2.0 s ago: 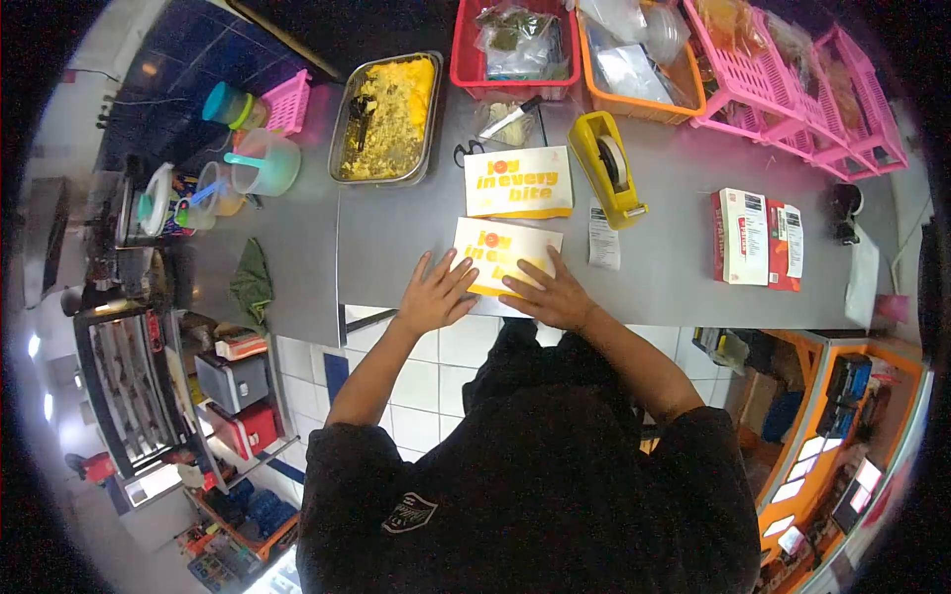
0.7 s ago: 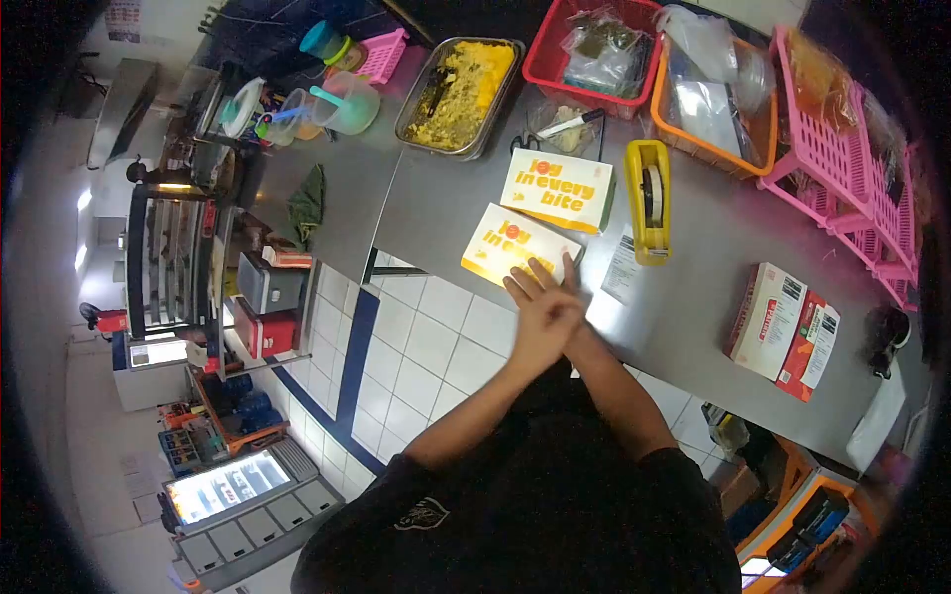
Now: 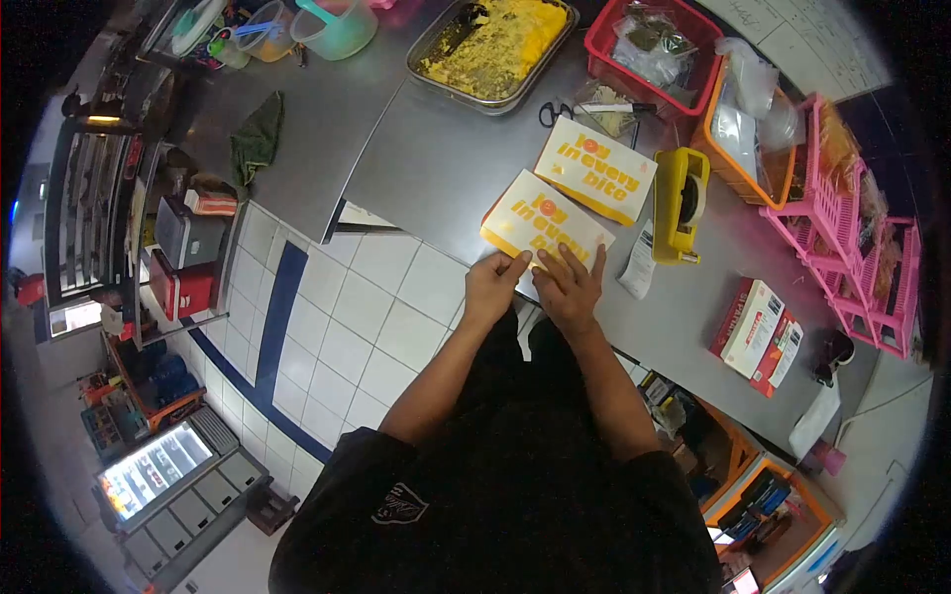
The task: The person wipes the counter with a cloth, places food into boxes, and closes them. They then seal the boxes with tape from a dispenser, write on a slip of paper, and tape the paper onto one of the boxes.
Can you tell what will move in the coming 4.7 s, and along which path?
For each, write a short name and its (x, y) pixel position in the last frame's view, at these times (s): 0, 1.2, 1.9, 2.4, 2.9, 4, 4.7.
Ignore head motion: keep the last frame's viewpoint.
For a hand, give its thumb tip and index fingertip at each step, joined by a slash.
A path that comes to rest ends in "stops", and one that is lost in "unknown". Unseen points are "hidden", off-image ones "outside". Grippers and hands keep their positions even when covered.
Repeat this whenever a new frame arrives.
left hand: (524, 251)/(516, 275) (523, 256)/(507, 239) (516, 292)/(507, 291) (689, 236)/(677, 239) (645, 272)/(641, 268) (535, 277)/(518, 282) (695, 251)/(697, 261)
right hand: (536, 269)/(542, 274) (540, 276)/(535, 269) (543, 281)/(543, 260) (553, 299)/(543, 271) (568, 295)/(566, 286) (564, 293)/(575, 282) (566, 288)/(564, 274)

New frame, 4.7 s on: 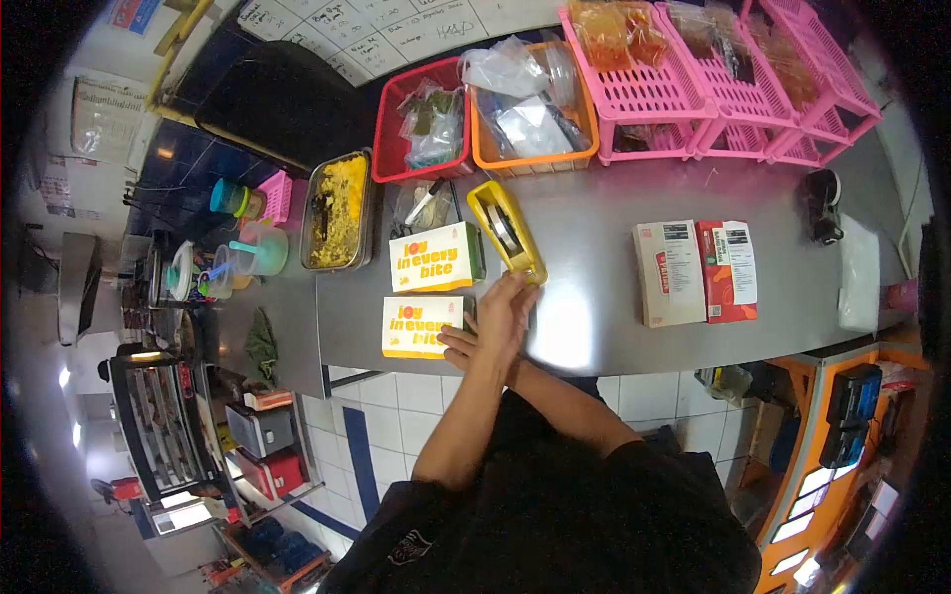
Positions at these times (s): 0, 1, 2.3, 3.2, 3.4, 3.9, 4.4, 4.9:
left hand: (512, 266)/(527, 270) (364, 366)/(372, 367) (405, 344)/(394, 342) (379, 336)/(386, 318) (389, 359)/(376, 327) (401, 353)/(398, 345) (391, 349)/(396, 350) (397, 347)/(404, 352)
right hand: (455, 356)/(446, 347) (413, 352)/(386, 324) (418, 353)/(395, 320) (431, 338)/(452, 313) (395, 363)/(379, 336) (418, 347)/(395, 329) (412, 351)/(392, 330) (406, 354)/(394, 330)

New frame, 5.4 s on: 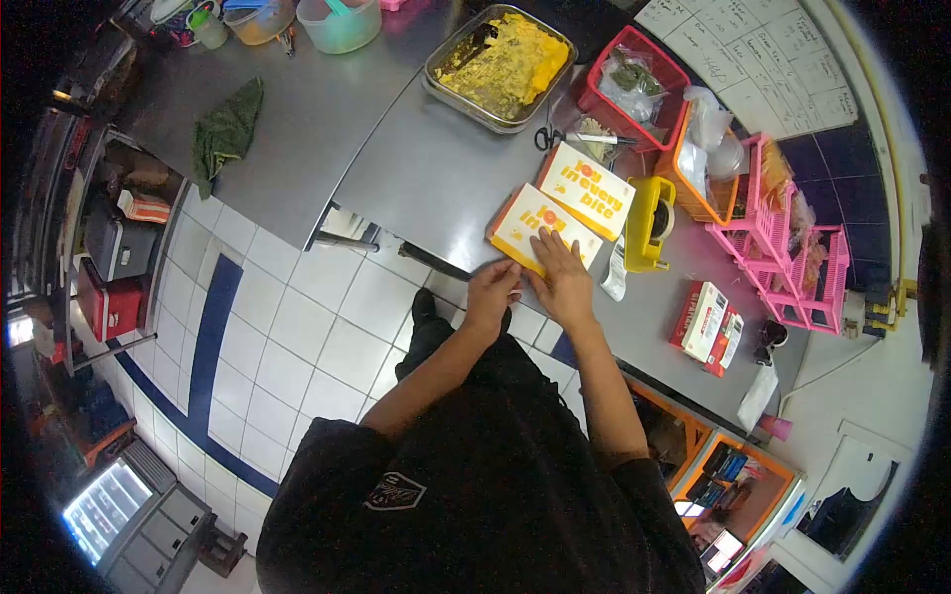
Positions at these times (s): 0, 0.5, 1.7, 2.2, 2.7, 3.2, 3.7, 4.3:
left hand: (518, 262)/(520, 259) (514, 255)/(521, 257) (537, 241)/(532, 234) (663, 246)/(656, 250) (634, 281)/(623, 278) (517, 238)/(511, 255) (507, 243)/(490, 240) (494, 241)/(478, 235)

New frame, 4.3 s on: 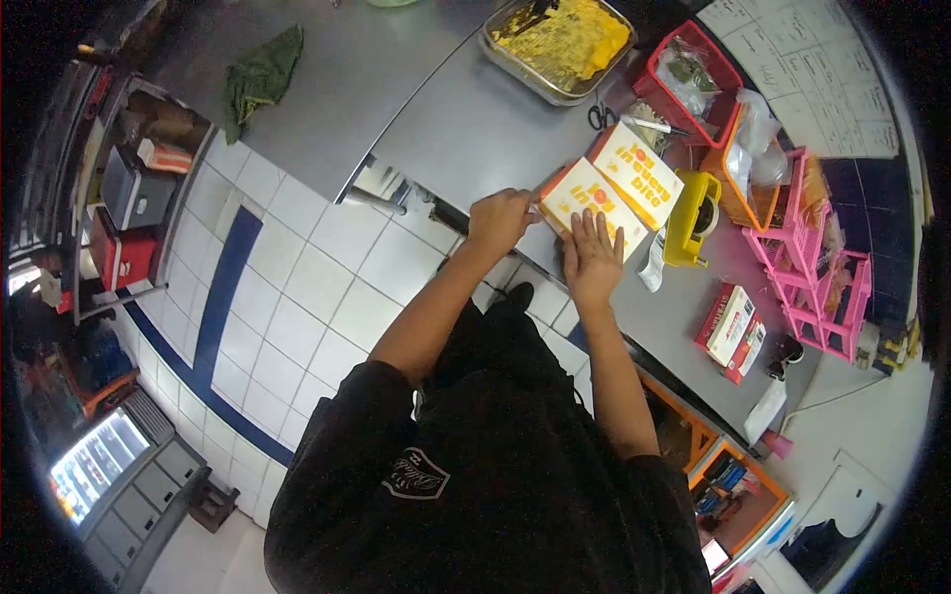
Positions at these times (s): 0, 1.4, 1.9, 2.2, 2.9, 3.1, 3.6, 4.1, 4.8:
left hand: (540, 213)/(523, 205) (569, 227)/(580, 182) (553, 224)/(581, 186) (563, 220)/(590, 196) (705, 269)/(702, 275) (672, 283)/(663, 284) (603, 239)/(600, 260) (585, 239)/(574, 257) (569, 238)/(555, 238)
right hand: (569, 235)/(575, 211) (578, 253)/(600, 216) (586, 254)/(596, 224) (587, 258)/(598, 226) (603, 261)/(609, 234) (605, 264)/(617, 237) (598, 258)/(613, 233) stops

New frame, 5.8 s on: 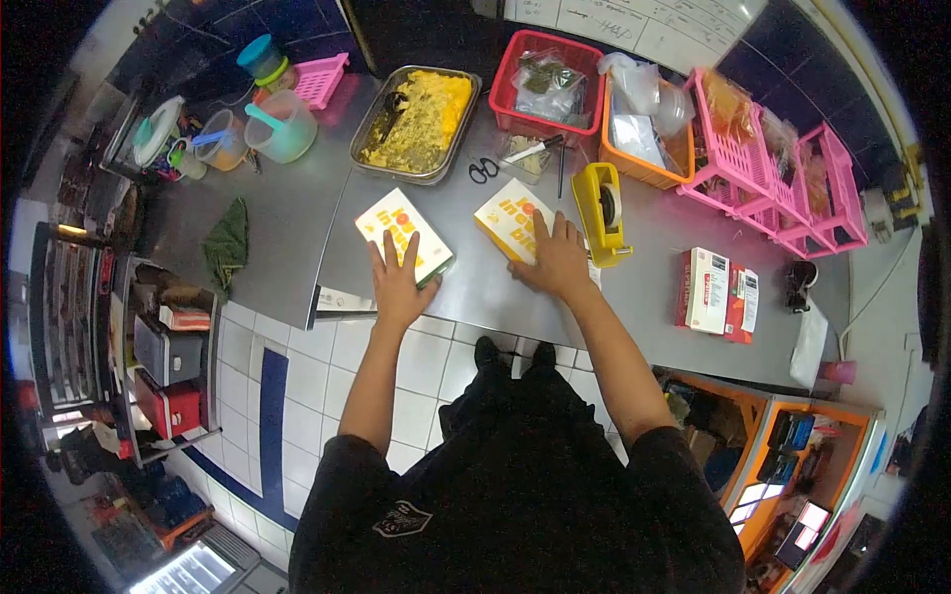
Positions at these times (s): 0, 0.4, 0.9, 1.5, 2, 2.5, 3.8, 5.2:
thin dark blue pen: (560, 171) (560, 171) (560, 171) (560, 171) (566, 241) (568, 324) (575, 325) (573, 283)
left hand: (435, 276)/(415, 229) (431, 278)/(411, 232) (446, 281)/(435, 238) (601, 248)/(605, 249) (566, 172)/(559, 173) (585, 313)/(582, 313) (589, 301)/(584, 303) (600, 277)/(591, 270)
right hand: (517, 260)/(541, 205) (517, 264)/(534, 208) (517, 270)/(540, 230) (592, 276)/(609, 269) (589, 299)/(590, 288) (600, 303)/(599, 284) (601, 306)/(600, 285) (587, 291)/(602, 271)

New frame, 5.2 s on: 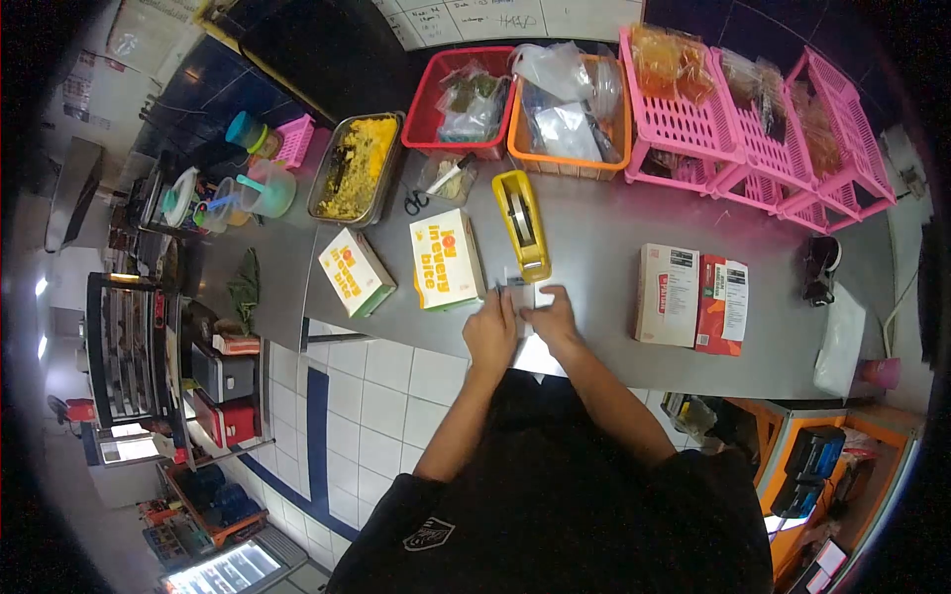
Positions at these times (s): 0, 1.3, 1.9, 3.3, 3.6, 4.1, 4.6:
white and yellow food box: (357, 272) (357, 272) (357, 272) (357, 272) (357, 272) (354, 275) (403, 277)
white and yellow food box: (447, 258) (447, 258) (447, 258) (447, 258) (447, 258) (446, 264) (437, 277)
printed paper slip: (519, 297) (454, 252) (455, 251) (452, 246) (452, 246) (451, 240) (446, 258)
thin dark blue pen: (499, 301) (495, 202) stops
left hand: (508, 295)/(503, 288) (417, 306)/(421, 310) (442, 222)/(426, 228) (485, 272)/(479, 269) (458, 283)/(432, 285) (366, 265)/(327, 254) (361, 252)/(371, 249)
right hand: (522, 307)/(542, 284) (448, 259)/(444, 221) (455, 259)/(457, 211) (469, 268)/(454, 258) (461, 275)/(456, 258) (412, 268)/(446, 216) (407, 280)/(432, 230)

